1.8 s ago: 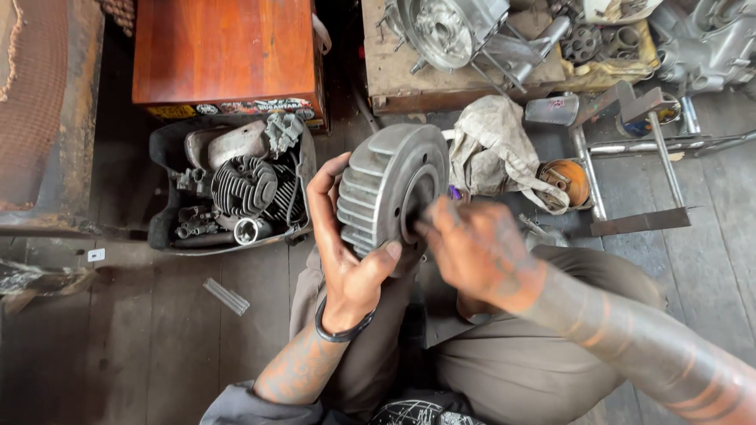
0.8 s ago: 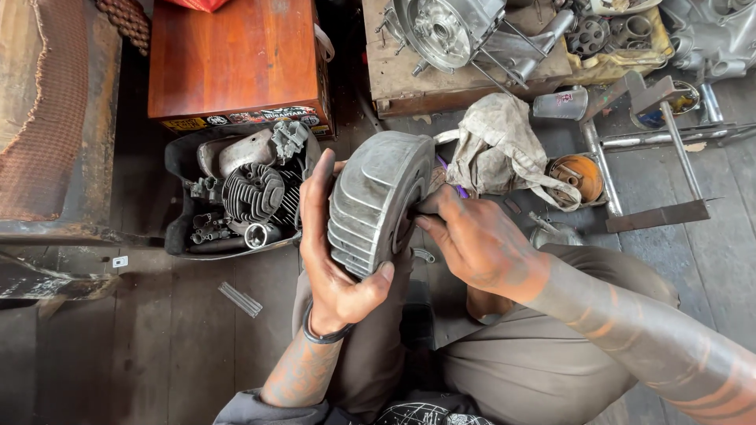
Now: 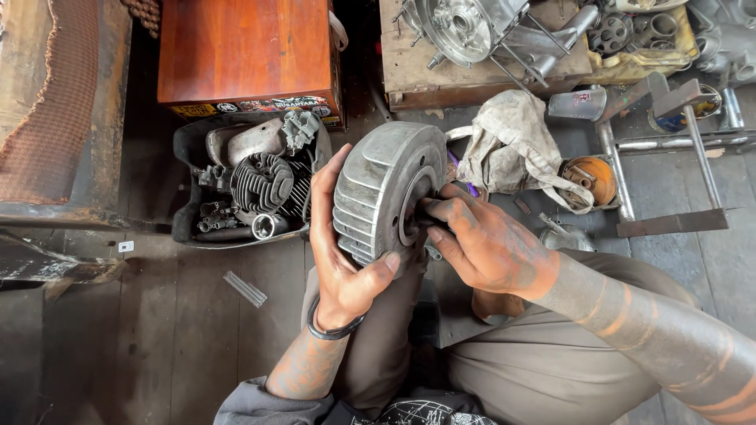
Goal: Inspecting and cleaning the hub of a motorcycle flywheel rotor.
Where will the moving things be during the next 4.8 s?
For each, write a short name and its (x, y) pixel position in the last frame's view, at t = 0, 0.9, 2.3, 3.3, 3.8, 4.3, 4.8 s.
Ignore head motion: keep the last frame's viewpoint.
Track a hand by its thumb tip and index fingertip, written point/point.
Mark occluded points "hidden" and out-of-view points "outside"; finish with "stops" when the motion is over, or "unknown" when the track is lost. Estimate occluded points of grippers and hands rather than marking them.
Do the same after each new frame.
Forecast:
round finned metal engine part: (391, 194) (409, 196) (415, 190) (421, 196) (422, 196) (412, 195) (410, 195)
folded dark gray sandpaper: (426, 210) (447, 208) (445, 216) (445, 223) (449, 229) stops
left hand: (391, 255)/(347, 154) (418, 255)/(373, 152) (418, 246)/(370, 149) (416, 257)/(380, 154) (413, 259)/(388, 154) (402, 260)/(381, 154) (405, 261)/(384, 157)
right hand: (433, 233)/(427, 214) (460, 215)/(455, 216) (444, 228)/(440, 214) (452, 235)/(462, 225) (458, 242)/(451, 222) (454, 244)/(457, 230) (454, 243)/(450, 231)

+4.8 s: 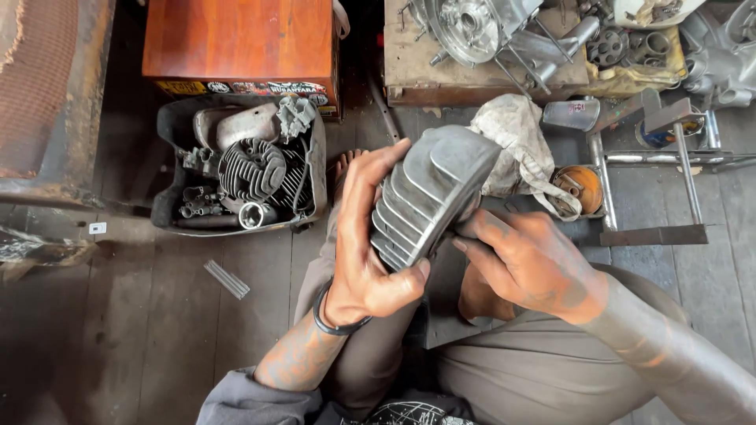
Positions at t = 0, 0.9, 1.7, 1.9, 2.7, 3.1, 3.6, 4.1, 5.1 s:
left hand: (424, 264)/(405, 153) (414, 250)/(402, 141) (416, 251)/(398, 143) (418, 254)/(401, 146) (410, 256)/(394, 146) stops
right hand: (461, 247)/(458, 233) (453, 236)/(455, 226) (456, 229)/(473, 229) (462, 238)/(477, 236) (465, 243)/(491, 246) (450, 236)/(449, 224) (449, 239)/(465, 235) stops

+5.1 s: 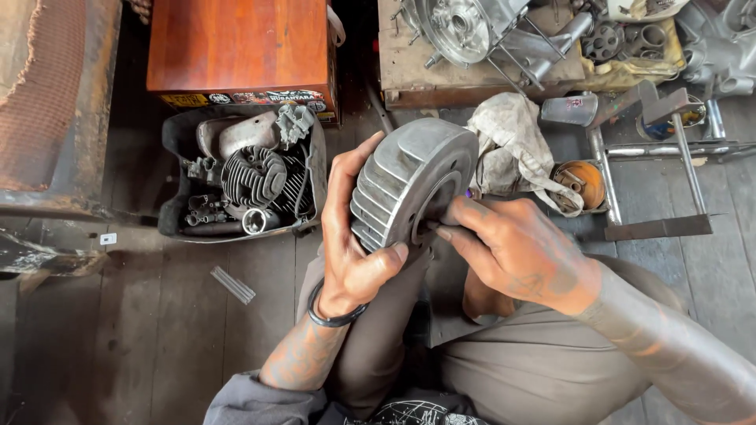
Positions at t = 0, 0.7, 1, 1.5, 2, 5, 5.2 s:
round finned metal engine part: (413, 184) (420, 187) (415, 186) (405, 184) (406, 186) (396, 177) (408, 183)
folded dark gray sandpaper: (435, 224) (437, 225) (437, 225) (431, 223) (434, 225) (628, 166) (585, 157)
left hand: (398, 245)/(376, 139) (405, 248)/(383, 142) (400, 246)/(381, 140) (390, 247)/(370, 139) (393, 250)/(372, 144) (378, 242)/(359, 141) (401, 249)/(374, 148)
right hand: (442, 233)/(454, 226) (443, 238)/(466, 236) (448, 237)/(461, 233) (442, 235)/(453, 231) (445, 236)/(453, 231) (637, 161)/(629, 148) (591, 156)/(589, 151)

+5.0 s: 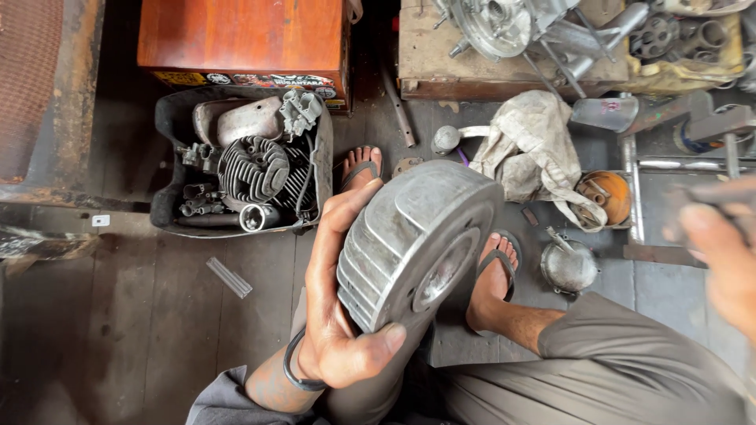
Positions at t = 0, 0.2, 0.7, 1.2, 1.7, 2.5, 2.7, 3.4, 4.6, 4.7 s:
round finned metal engine part: (418, 246) (433, 258) (470, 271) (484, 262) (472, 257) (433, 258) (418, 255) (424, 260) stops
folded dark gray sandpaper: (683, 213) (637, 204) (607, 297) (621, 354) (613, 348) (587, 354) (572, 340) (495, 286) (458, 273) (458, 275)
left hand: (390, 334)/(374, 189) (419, 347)/(393, 204) (469, 345)/(430, 211) (481, 332)/(450, 202) (468, 330)/(436, 198) (431, 340)/(387, 190) (412, 338)/(371, 191) (418, 342)/(383, 196) stops
right hand: (697, 211)/(686, 190) (645, 204)/(643, 197) (624, 293)/(616, 286) (649, 346)/(624, 343) (647, 344)/(606, 339) (620, 353)/(581, 344) (603, 339)/(564, 332) (501, 287)/(505, 289) (469, 288)/(462, 277) (468, 292)/(460, 276)

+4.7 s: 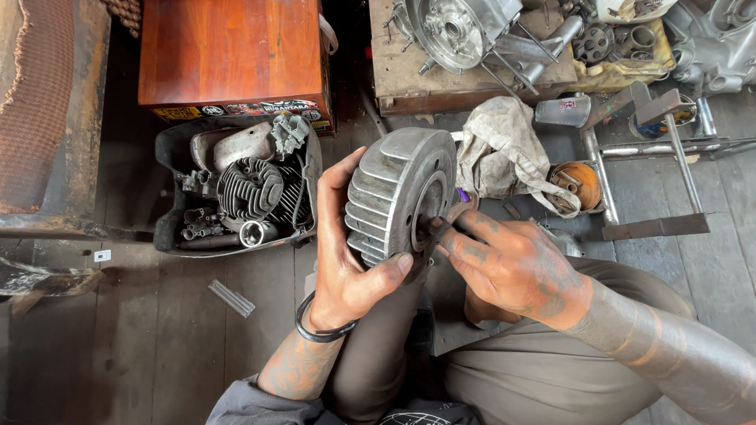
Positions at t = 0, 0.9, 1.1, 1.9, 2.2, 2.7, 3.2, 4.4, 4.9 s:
folded dark gray sandpaper: (438, 234) (434, 238) (436, 232) (455, 240) (453, 237) (449, 245) (444, 239) (447, 246) (441, 241)
left hand: (404, 258)/(362, 156) (396, 258)/(364, 160) (394, 261)/(361, 159) (404, 270)/(372, 169) (404, 269)/(374, 169) (401, 264)/(371, 164) (395, 269)/(366, 167) (398, 263)/(372, 165) (390, 264)/(369, 161)
right hand: (448, 248)/(440, 234) (459, 258)/(439, 244) (456, 249)/(432, 234) (479, 264)/(455, 251) (474, 259)/(448, 241) (476, 263)/(451, 248) (467, 255)/(442, 242) (474, 265)/(451, 247) (454, 260)/(443, 245)

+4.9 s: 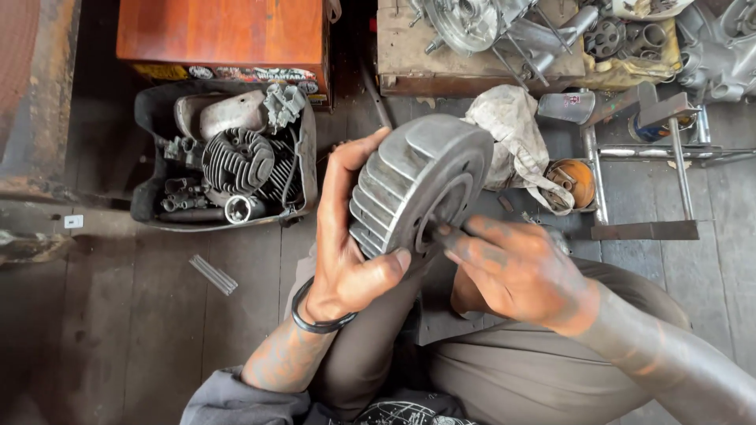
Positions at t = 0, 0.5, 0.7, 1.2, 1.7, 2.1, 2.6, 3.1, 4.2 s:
round finned metal engine part: (421, 189) (423, 183) (426, 188) (428, 187) (435, 185) (433, 187) (439, 184) (431, 185) (425, 184)
folded dark gray sandpaper: (445, 234) (450, 215) (456, 224) (457, 226) (459, 218) (462, 224) (465, 225) (456, 221) (454, 219)
left hand: (397, 259)/(380, 142) (404, 246)/(382, 136) (406, 252)/(388, 136) (408, 246)/(397, 134) (417, 248)/(402, 134) (414, 247)/(403, 135) (419, 244)/(413, 135) (410, 245)/(400, 133) (408, 241)/(397, 132)
right hand: (457, 255)/(447, 238) (469, 226)/(449, 225) (476, 244)/(450, 228) (482, 242)/(450, 228) (479, 239)/(454, 224) (480, 240)/(454, 225) (491, 241)/(465, 234) (482, 244)/(455, 226) (486, 235)/(453, 221)

